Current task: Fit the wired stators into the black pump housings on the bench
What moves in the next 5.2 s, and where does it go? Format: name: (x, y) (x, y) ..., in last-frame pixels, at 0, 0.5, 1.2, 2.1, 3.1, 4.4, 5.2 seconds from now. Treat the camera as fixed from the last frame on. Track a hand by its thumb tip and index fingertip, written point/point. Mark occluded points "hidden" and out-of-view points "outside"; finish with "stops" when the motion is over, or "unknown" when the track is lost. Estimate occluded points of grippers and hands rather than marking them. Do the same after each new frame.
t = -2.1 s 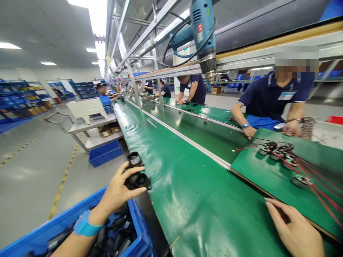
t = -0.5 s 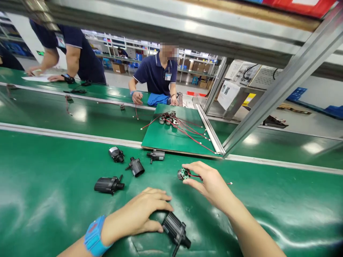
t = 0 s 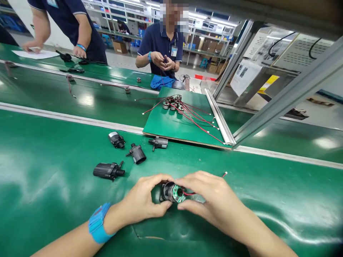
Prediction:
black pump housing: (166, 191) (167, 194) (170, 199) (178, 195) stops
black pump housing: (137, 153) (137, 153) (137, 153) (157, 171) (159, 173) (174, 172) (180, 177)
stator with red wire: hidden hidden hidden (167, 105) (166, 170) hidden hidden
left hand: (167, 202)/(175, 182) (174, 202)/(168, 177) (172, 194)/(181, 187) (162, 178)/(163, 160) (167, 180)/(161, 152) (177, 168)/(181, 162) (161, 156)/(160, 143)
right hand: (181, 211)/(174, 183) (171, 204)/(173, 182) (172, 193)/(172, 184) (165, 107)/(166, 102) (173, 176)/(166, 165) (177, 172)/(175, 163) (183, 203)/(181, 174)

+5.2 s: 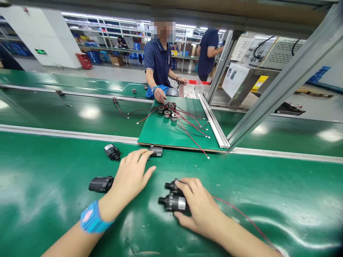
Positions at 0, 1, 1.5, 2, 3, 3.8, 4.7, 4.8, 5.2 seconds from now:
black pump housing: (175, 203) hidden hidden hidden (224, 184) stops
black pump housing: (174, 186) hidden hidden hidden (232, 177) stops
black pump housing: (155, 151) hidden hidden hidden (165, 194) (161, 197) (160, 205) stops
stator with red wire: hidden hidden hidden hidden hidden (174, 120) (166, 202) (167, 201) (166, 199)
right hand: (179, 214)/(175, 183) (159, 100)/(168, 99) (161, 112)/(162, 114) (154, 131)/(154, 126) (205, 136)/(204, 134) (170, 122)/(170, 117) (155, 221)/(175, 198) (154, 220)/(178, 200) (154, 231)/(171, 198)

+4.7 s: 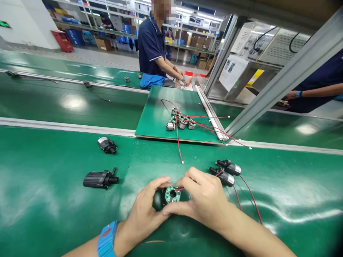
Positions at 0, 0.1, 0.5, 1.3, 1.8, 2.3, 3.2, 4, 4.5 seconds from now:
black pump housing: (165, 197) (165, 197) (167, 198) (170, 189) (211, 196) (219, 168) hidden hidden (205, 168)
black pump housing: (100, 179) (100, 179) (100, 179) (100, 179) (100, 179) (100, 179) (106, 177) (158, 176) (167, 192)
stator with red wire: (173, 194) (173, 194) (171, 191) (171, 186) hidden hidden hidden hidden hidden
stator with red wire: hidden hidden hidden hidden hidden hidden hidden (169, 160) (175, 185)
left hand: (173, 205)/(167, 180) (173, 205)/(167, 179) (174, 206)/(165, 184) (169, 199)/(178, 195) (207, 201)/(216, 195) (216, 173)/(227, 173) (113, 175)/(103, 169) (162, 184)/(163, 168) (174, 198)/(174, 179)
right hand: (164, 214)/(180, 189) (163, 213)/(183, 192) (162, 223)/(175, 189) (178, 199)/(177, 187) (249, 227)/(246, 229) (239, 172)/(234, 162) (187, 138)/(185, 134) (174, 165)/(169, 155) (178, 202)/(169, 177)

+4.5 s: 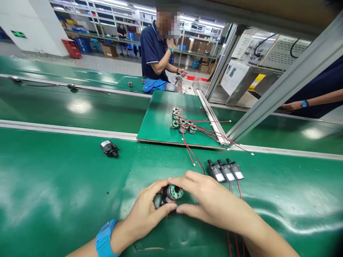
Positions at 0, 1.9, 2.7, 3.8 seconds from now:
black pump housing: (167, 198) (238, 171) stops
black pump housing: (110, 149) (110, 149) (148, 168) (165, 195)
stator with red wire: (175, 124) (175, 124) (171, 137) (168, 189)
left hand: (174, 204)/(174, 184) (158, 149)/(165, 141) (154, 171)/(148, 148) (170, 202)/(178, 198)

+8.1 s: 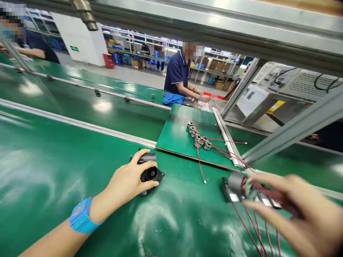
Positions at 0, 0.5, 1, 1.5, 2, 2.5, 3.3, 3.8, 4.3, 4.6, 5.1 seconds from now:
black pump housing: (150, 173) (174, 190) (187, 224) (187, 227) (200, 207) (276, 198) stops
black pump housing: hidden (168, 160) (168, 160) (168, 160) (168, 160) (168, 160) (182, 197) (185, 211) (185, 216) (186, 214) (192, 204)
stator with red wire: hidden (226, 225) (203, 226) (197, 225) hidden hidden hidden hidden hidden hidden hidden
stator with red wire: hidden hidden hidden hidden (203, 144) (203, 144) (202, 147) (197, 209) (194, 212) (190, 208) hidden
left hand: (156, 182)/(155, 169) (182, 200)/(178, 187) (207, 244)/(202, 218) (198, 236)/(202, 233) (198, 210)/(206, 203) (201, 175)/(209, 173) (184, 206)/(184, 190) (190, 221)/(191, 192) (189, 221)/(190, 207) (184, 220)/(193, 220) (192, 210)/(202, 199)

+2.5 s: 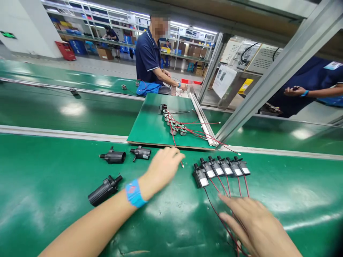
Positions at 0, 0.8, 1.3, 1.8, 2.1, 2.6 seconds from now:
black pump housing: (141, 153) (156, 187) (159, 200) (158, 204) (160, 203) (169, 190)
stator with red wire: (174, 130) (174, 133) (163, 196) (161, 200) (159, 196) hidden
left hand: (175, 161)/(183, 157) (157, 195)/(157, 180) (164, 208)/(161, 180) (162, 209)/(161, 195) (157, 209)/(166, 207) (168, 196)/(177, 184)
right hand: (223, 214)/(218, 197) (178, 137)/(175, 129) (165, 213)/(166, 191) (163, 219)/(160, 193) (160, 219)/(161, 197) (223, 230)/(203, 211)

